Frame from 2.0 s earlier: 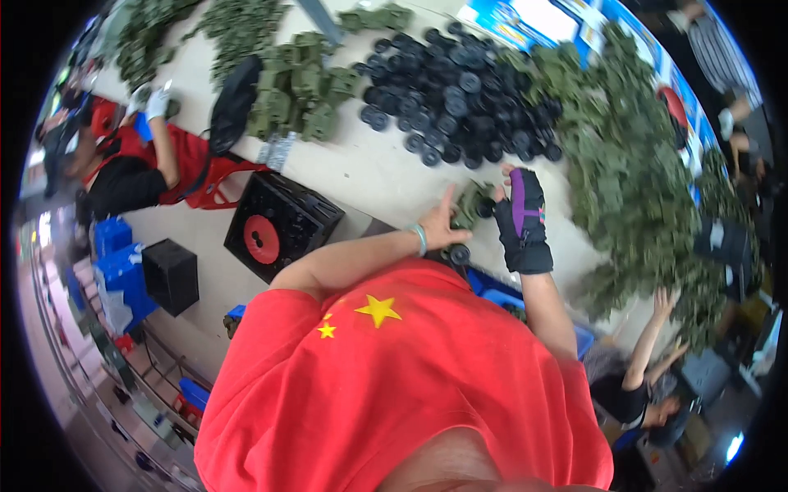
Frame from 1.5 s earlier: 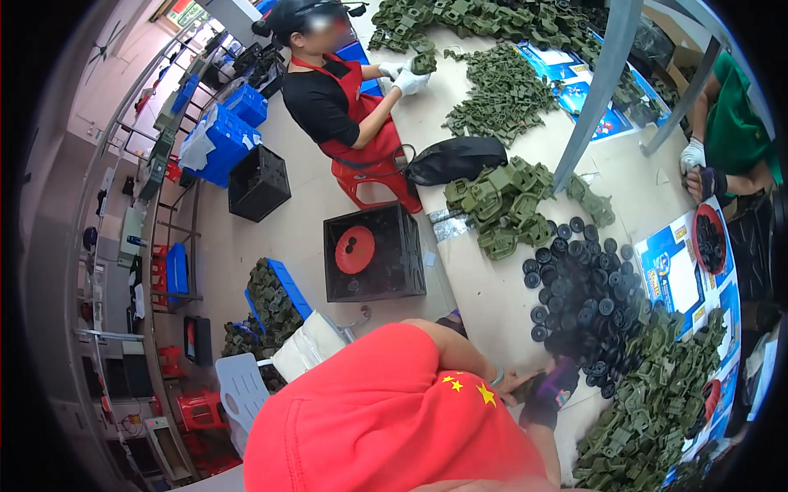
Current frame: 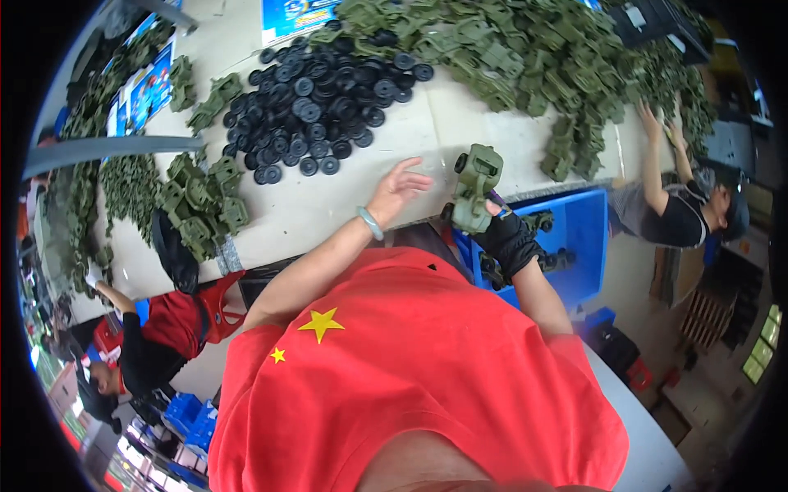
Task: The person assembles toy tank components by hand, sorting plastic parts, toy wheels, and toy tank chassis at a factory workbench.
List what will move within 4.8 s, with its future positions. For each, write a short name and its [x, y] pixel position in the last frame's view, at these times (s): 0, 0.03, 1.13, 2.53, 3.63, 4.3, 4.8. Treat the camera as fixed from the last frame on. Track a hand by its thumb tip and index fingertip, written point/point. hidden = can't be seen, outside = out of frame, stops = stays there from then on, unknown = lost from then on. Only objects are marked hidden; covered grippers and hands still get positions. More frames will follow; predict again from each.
green toy vehicle chassis: [475, 188] [482, 190] [509, 260] stops
green toy vehicle chassis: hidden hidden [591, 134] [390, 172] [385, 173] [403, 166] [403, 167]
black toy wheel: hidden hidden hidden hidden [410, 97] [437, 143] [413, 164]
left hand: [414, 196]/[417, 155] [406, 193]/[414, 157] [377, 212]/[383, 197] [409, 178]/[404, 172] [406, 204]/[368, 181] [409, 199]/[384, 178] [411, 200]/[386, 179]
right hand: [487, 201]/[467, 185] [499, 203]/[476, 189] [587, 142]/[601, 145] [431, 206]/[426, 176] [409, 107]/[417, 89] [440, 154]/[438, 136] [418, 177]/[406, 151]

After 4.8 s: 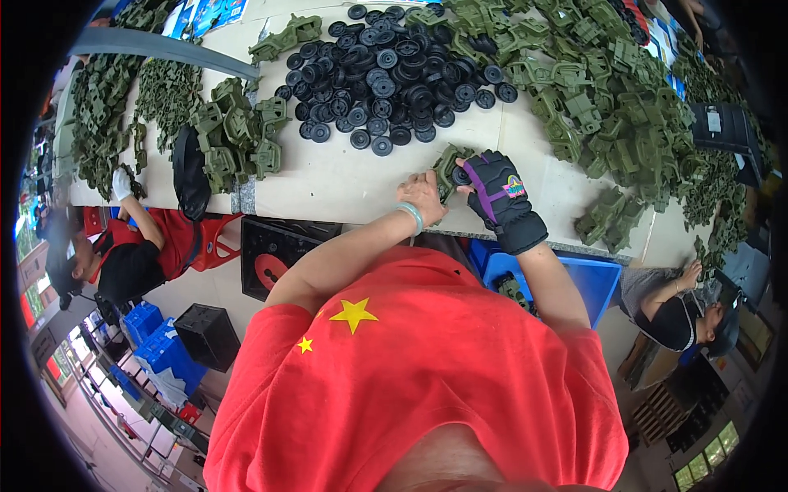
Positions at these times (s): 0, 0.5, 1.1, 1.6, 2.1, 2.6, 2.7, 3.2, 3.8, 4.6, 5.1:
green toy vehicle chassis: [448, 172] [460, 173] [444, 189] [446, 185] [406, 180] [417, 187] [442, 192] [444, 187] [437, 194] [441, 196] [442, 200]
black toy wheel: [462, 176] [466, 177] hidden hidden [428, 203] hidden hidden hidden hidden hidden hidden
black toy wheel: hidden hidden hidden hidden [417, 99] [442, 208] [447, 221] [479, 173] [469, 187] hidden hidden
left hand: [445, 207]/[427, 178] [447, 212]/[435, 176] [443, 221]/[434, 184] [441, 216]/[432, 182] [408, 222]/[404, 201] [430, 196]/[419, 190] [435, 208]/[418, 192] [429, 193]/[429, 174] [428, 198]/[433, 176] [425, 195]/[432, 185] [428, 198]/[435, 187]
right hand: [462, 190]/[460, 162] [468, 170]/[474, 142] [429, 155]/[432, 143] [453, 136]/[459, 133] [414, 109]/[431, 86] [437, 217]/[445, 201] [443, 230]/[450, 214] [479, 187]/[486, 166] [466, 202]/[474, 179] [462, 175]/[462, 168] [461, 177]/[465, 165]

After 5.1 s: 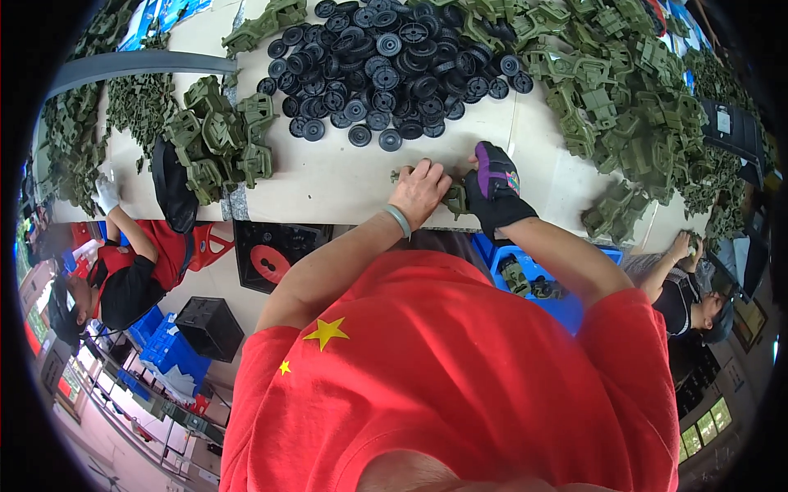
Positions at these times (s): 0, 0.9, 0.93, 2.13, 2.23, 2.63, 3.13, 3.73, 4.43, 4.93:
green toy vehicle chassis: [449, 197] [429, 191] [430, 190] [438, 180] [438, 180] [440, 179] [439, 179] [433, 189] [433, 185] [438, 186]
black toy wheel: hidden [455, 110] [464, 118] [471, 178] [463, 181] [471, 184] [467, 179] hidden hidden hidden
left hand: [434, 194]/[441, 182] [416, 197]/[414, 180] [418, 195]/[415, 181] [432, 213]/[420, 183] unknown
right hand: [470, 173]/[475, 160] [466, 117]/[473, 103] [474, 126]/[481, 114] [469, 194]/[474, 165] [468, 195]/[470, 167] [469, 200]/[473, 172] [466, 186]/[475, 156] [436, 147]/[439, 133] [441, 136]/[451, 124] [435, 117]/[439, 98]

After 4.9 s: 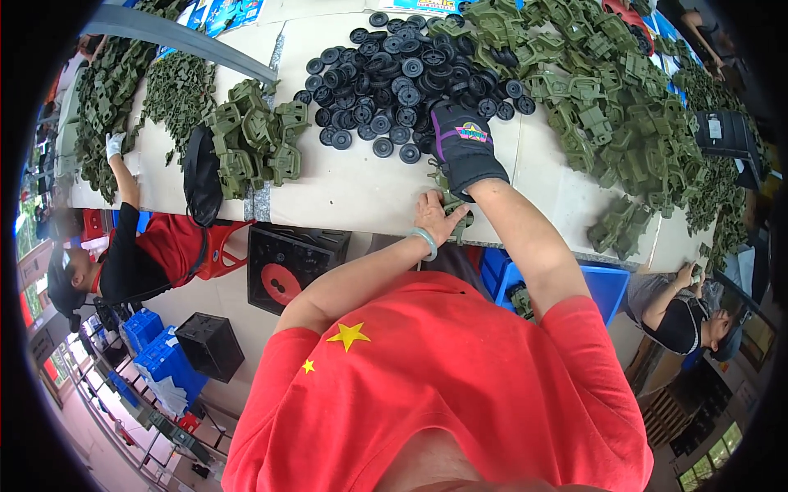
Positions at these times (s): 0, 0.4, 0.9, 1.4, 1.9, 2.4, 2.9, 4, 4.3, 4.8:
green toy vehicle chassis: hidden hidden hidden hidden hidden hidden [291, 124] [291, 124] [288, 129] [355, 174]
black toy wheel: hidden [468, 165] [446, 172] [424, 181] [427, 180] [432, 185] [431, 184] hidden hidden hidden
black toy wheel: hidden [467, 127] [504, 181] [489, 211] [483, 212] hidden hidden hidden hidden hidden
left hand: [468, 209]/[437, 195] [465, 215]/[438, 188] [448, 186]/[472, 184] [438, 220]/[448, 195] [442, 220]/[451, 197] [447, 222]/[454, 202] [448, 218]/[454, 203] [381, 150]/[382, 132] [309, 165]/[288, 145] [354, 217]/[346, 196]
right hand: [451, 133]/[454, 117] [476, 140]/[481, 130] [507, 193]/[510, 175] [493, 225]/[490, 196] [486, 214]/[484, 187] [469, 194]/[472, 183] [469, 193]/[468, 179] [572, 287]/[588, 278] [510, 209]/[518, 192] [455, 161]/[457, 148]

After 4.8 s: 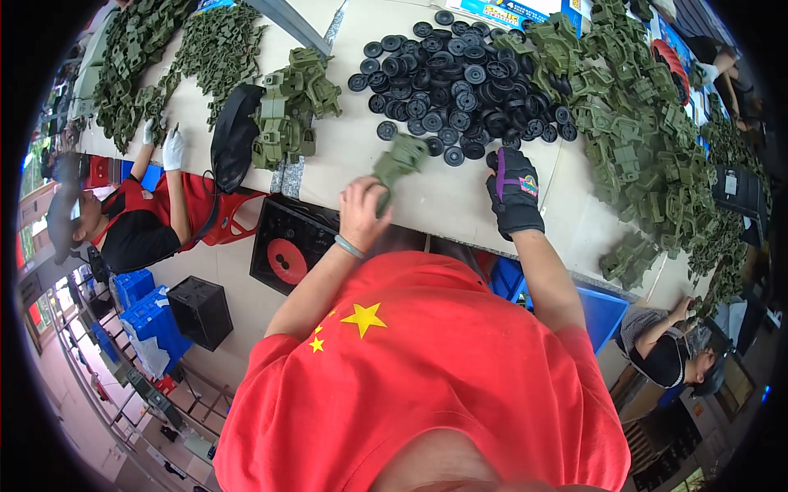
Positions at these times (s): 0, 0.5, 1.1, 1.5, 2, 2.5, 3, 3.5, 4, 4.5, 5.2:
green toy vehicle chassis: [396, 167] [438, 197] [459, 215] [456, 216] [458, 217] [457, 218] [457, 219] [457, 216] [458, 215] [458, 218] [495, 200]
black toy wheel: [494, 160] [503, 175] [517, 203] [486, 220] [486, 220] hidden hidden hidden [485, 218] [486, 219] [495, 236]
left hand: [386, 208]/[384, 187] [421, 226]/[431, 191] [448, 218]/[460, 186] [439, 221]/[450, 195] [437, 218]/[446, 197] [440, 216]/[447, 203] [440, 215]/[446, 201] [439, 216]/[447, 200] [440, 213]/[448, 197] [440, 215]/[449, 199] [477, 188]/[502, 161]
right hand: [492, 170]/[496, 159] [503, 184]/[508, 174] [518, 214]/[520, 195] [490, 235]/[488, 209] [490, 201]/[492, 187] [483, 205]/[489, 198] [483, 205]/[487, 195] [480, 200]/[480, 189] [492, 172]/[491, 154] [480, 161]/[475, 144] [506, 224]/[504, 226]

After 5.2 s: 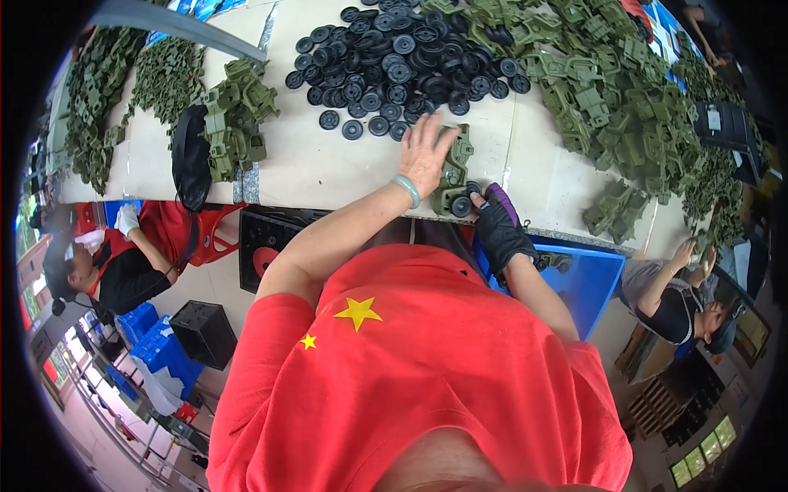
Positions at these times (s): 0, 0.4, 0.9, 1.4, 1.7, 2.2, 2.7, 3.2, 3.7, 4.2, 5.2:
green toy vehicle chassis: [454, 169] [454, 159] [453, 166] [453, 164] [455, 166] [449, 187] [450, 177] [434, 184] [433, 179] [424, 183] [435, 185]
black toy wheel: [462, 207] [447, 207] [445, 214] [446, 215] [448, 217] [433, 203] [418, 190] [402, 176] hidden hidden hidden
black toy wheel: [474, 191] [484, 173] [473, 158] [472, 160] [471, 162] [464, 158] [458, 154] [452, 150] hidden hidden hidden
black toy wheel: hidden hidden hidden hidden hidden hidden hidden hidden hidden [407, 128] [455, 177]
left hand: [436, 160]/[456, 127] [458, 192]/[435, 146] [455, 198]/[435, 150] [455, 199]/[435, 152] [454, 199]/[435, 153] [455, 205]/[439, 165] [457, 203]/[442, 160] [420, 161]/[437, 173] [424, 203]/[431, 165] [409, 211]/[417, 167] [417, 203]/[432, 168]
right hand: [473, 193]/[472, 195] [487, 177]/[488, 169] [473, 156]/[473, 151] [477, 155]/[476, 152] [476, 158]/[480, 147] [435, 155]/[431, 144] [455, 116]/[463, 114] [476, 148]/[463, 146] [440, 143]/[440, 122] [415, 138]/[414, 120] [464, 187]/[461, 168]

